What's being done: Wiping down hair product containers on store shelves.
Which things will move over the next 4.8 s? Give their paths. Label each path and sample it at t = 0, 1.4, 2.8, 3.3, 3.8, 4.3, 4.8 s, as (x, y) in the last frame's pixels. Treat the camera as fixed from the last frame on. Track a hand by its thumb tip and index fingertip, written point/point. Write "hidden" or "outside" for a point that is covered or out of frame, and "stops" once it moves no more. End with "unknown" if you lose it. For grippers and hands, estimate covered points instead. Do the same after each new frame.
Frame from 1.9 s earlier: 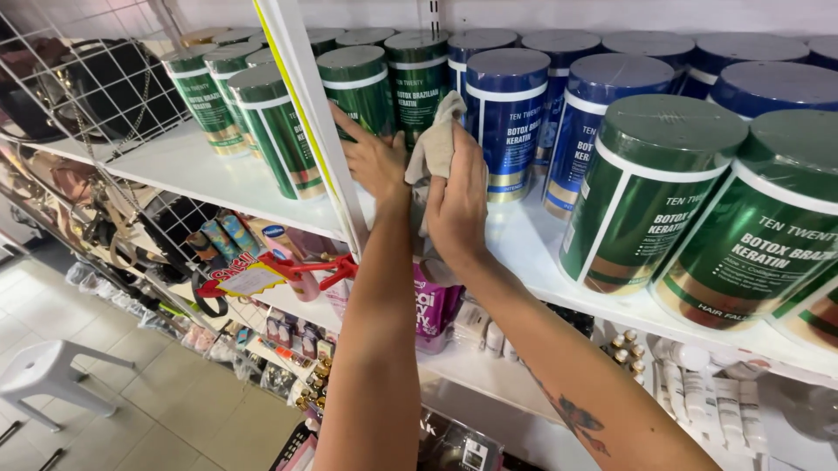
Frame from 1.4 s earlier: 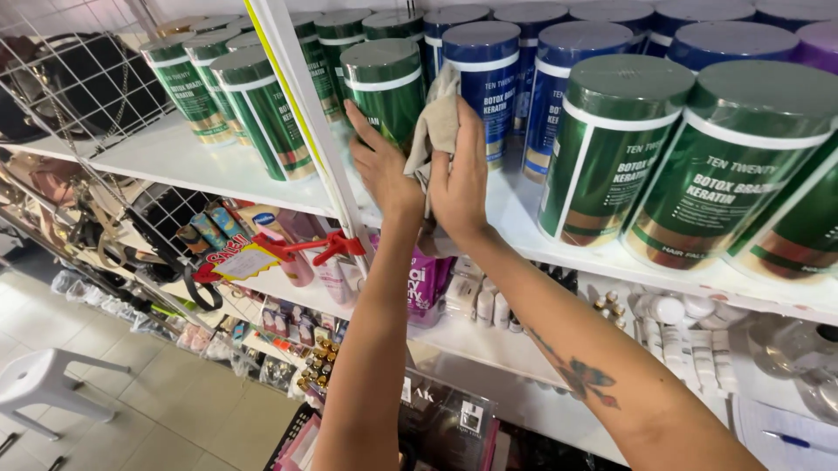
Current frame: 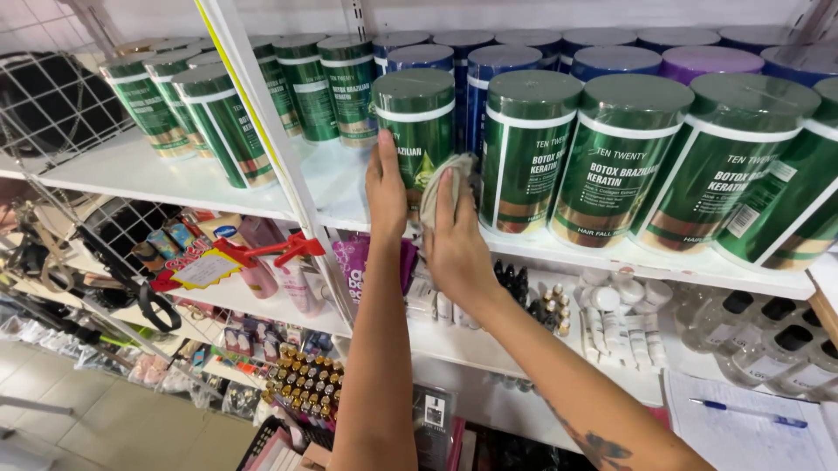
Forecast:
beige cleaning cloth: (443, 190) (411, 137) (425, 182) (377, 130) (395, 181) (330, 173) (313, 178)
green keratin tub: (416, 137) (406, 122) (407, 129) (387, 157) (379, 134) (306, 117) (236, 128)
left hand: (382, 138)/(391, 135) (429, 185)/(395, 148) (403, 197)/(369, 141) (425, 206)/(355, 142) (386, 222)/(343, 159) (253, 147)/(168, 132) (279, 156)/(175, 139)
right hand: (429, 227)/(453, 173) (391, 161)/(436, 84) (439, 152)/(445, 139) (365, 94)/(373, 36) (387, 187)/(424, 116) (326, 170)/(344, 107) (299, 181)/(286, 121)

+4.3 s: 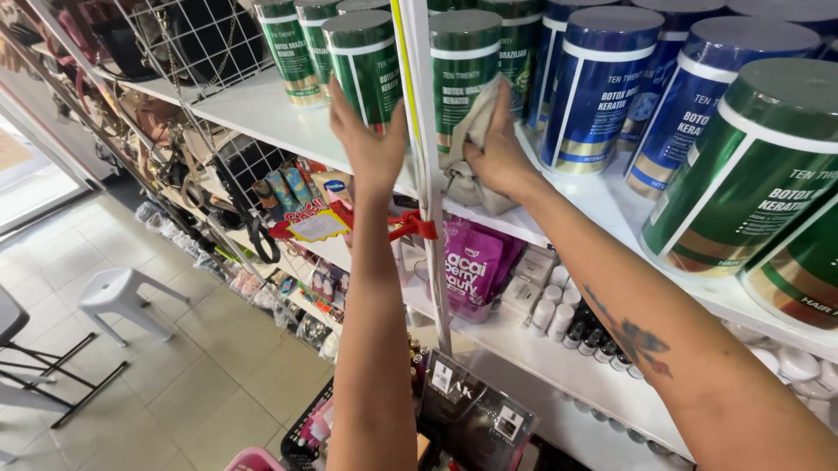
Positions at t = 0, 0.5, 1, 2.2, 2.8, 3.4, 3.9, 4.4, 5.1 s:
beige cleaning cloth: (471, 150) (452, 153) (481, 156) (546, 87) (535, 94) (529, 93) (532, 90) (565, 67) (579, 77)
green keratin tub: (465, 81) (389, 82) (377, 75) (390, 83) stops
green keratin tub: (520, 55) (520, 55) (520, 55) (517, 48) (517, 49) (518, 57) (515, 68) (558, 149) (543, 143)
left hand: (403, 107)/(326, 76) (423, 121)/(328, 84) (399, 99)/(332, 83) (523, 57)/(479, 49) (530, 93)/(478, 58) (527, 85)/(469, 57) (529, 104)/(481, 71) (584, 186)/(523, 107) (526, 131)/(540, 105)
right hand: (468, 146)/(511, 76) (437, 153)/(441, 83) (441, 152)/(428, 99) (539, 129)/(578, 56) (524, 130)/(570, 62) (515, 122)/(559, 54) (526, 118)/(557, 57) (532, 41)/(540, 7) (558, 103)/(600, 50)

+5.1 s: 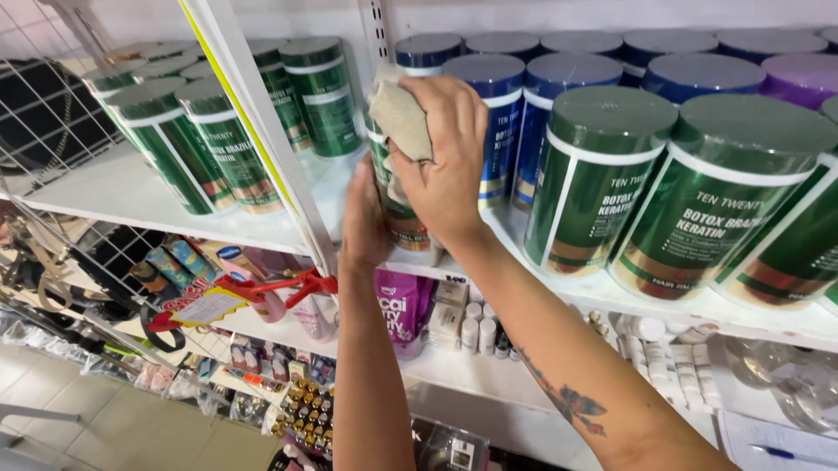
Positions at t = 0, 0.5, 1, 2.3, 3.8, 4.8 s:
beige cleaning cloth: (399, 120) (430, 196) (394, 94) (446, 201) (349, 107) (370, 126)
green keratin tub: (403, 177) (403, 156) (429, 180) (506, 155) (488, 155) (488, 155)
left hand: (377, 173)/(390, 142) (356, 157)/(399, 153) (441, 210)/(410, 163) (510, 209)/(465, 170) (343, 140)/(297, 141) (356, 113)/(285, 98)
right hand: (390, 146)/(408, 95) (419, 245)/(454, 174) (399, 135)/(407, 69) (474, 271)/(469, 192) (361, 140)/(363, 88) (377, 101)/(391, 85)

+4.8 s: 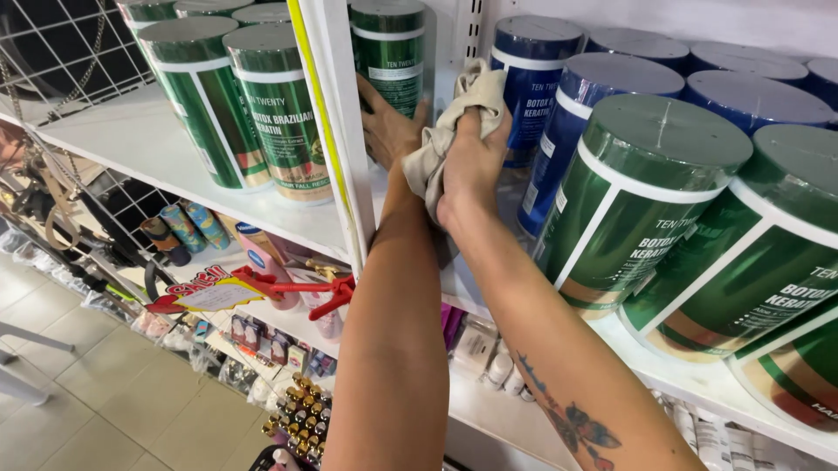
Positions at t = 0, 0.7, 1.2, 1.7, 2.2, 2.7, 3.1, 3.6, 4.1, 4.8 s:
beige cleaning cloth: (452, 131) (452, 132) (459, 98) (531, 77) (435, 125) (437, 117) (478, 147) (488, 166) (451, 102) (484, 113)
green keratin tub: (390, 65) (395, 67) (409, 86) (476, 217) (499, 296) (490, 269) (484, 250) (477, 256) (490, 262) (553, 234)
left hand: (426, 106)/(349, 75) (427, 104)/(342, 82) (414, 115)/(359, 106) (478, 236)/(399, 173) (492, 227)/(392, 143) (506, 224)/(436, 138) (508, 224)/(419, 131) (500, 226)/(448, 119) (498, 235)/(454, 135) (507, 238)/(455, 174)
right hand: (471, 104)/(488, 85) (469, 110)/(493, 78) (462, 107)/(504, 52) (415, 26)/(423, 20) (394, 133)/(425, 108) (415, 113)/(448, 100) (414, 104)/(466, 100) (438, 122)/(466, 97) (426, 117)/(463, 104) (464, 188)/(524, 88)

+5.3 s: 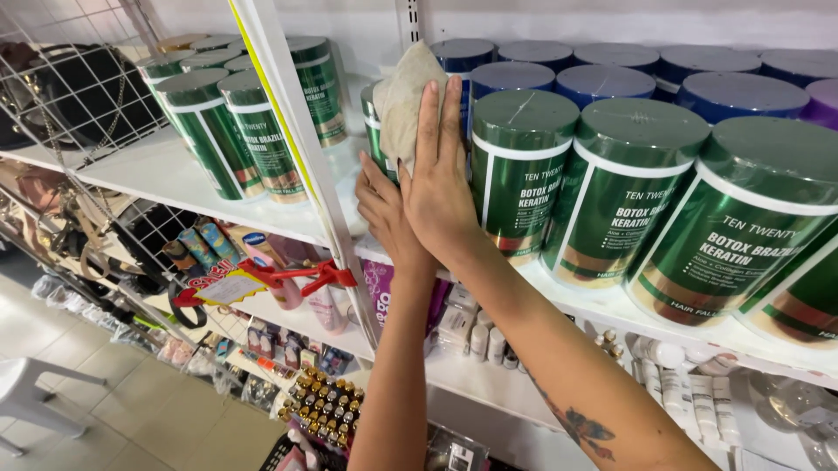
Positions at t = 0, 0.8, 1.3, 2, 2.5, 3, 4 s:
beige cleaning cloth: (406, 105) (381, 83) (366, 89) (392, 103) (422, 161) (414, 151) (368, 121)
green keratin tub: (388, 144) (388, 150) (383, 167) (397, 156) (400, 130) (375, 130) (340, 108)
left hand: (410, 178)/(360, 159) (427, 212)/(349, 161) (430, 216)/(351, 170) (407, 204)/(375, 181) (415, 212)/(352, 162) (410, 166)/(346, 131) (393, 159)/(321, 120)
right hand: (401, 161)/(436, 83) (356, 65)/outside (344, 120)/(340, 85) (377, 164)/(369, 92) (410, 183)/(459, 143) (392, 203)/(430, 140) (296, 65)/(333, 32)

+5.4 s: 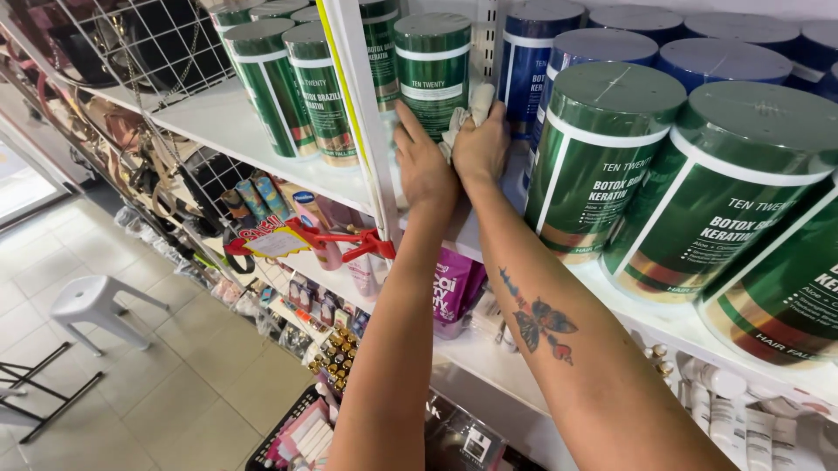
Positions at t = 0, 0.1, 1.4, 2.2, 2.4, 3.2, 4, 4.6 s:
beige cleaning cloth: (471, 118) (471, 115) (472, 105) (470, 104) (475, 151) (474, 169) (460, 142) (421, 219)
green keratin tub: (596, 164) (596, 164) (596, 164) (596, 164) (596, 164) (596, 164) (596, 164) (568, 180)
green keratin tub: (433, 79) (435, 76) (417, 63) stops
left hand: (439, 142)/(392, 101) (437, 130)/(401, 102) (442, 134)/(439, 106) (417, 115)/(393, 110) (455, 147)/(424, 122) (426, 139)/(400, 124) (429, 143)/(416, 125) (621, 202)/(508, 101)
right hand: (470, 114)/(489, 98) (471, 118)/(494, 103) (459, 113)/(483, 100) (426, 126)/(441, 94) (421, 168)/(431, 152) (428, 213)/(437, 194) (434, 164)/(447, 162) (428, 248)/(415, 221)

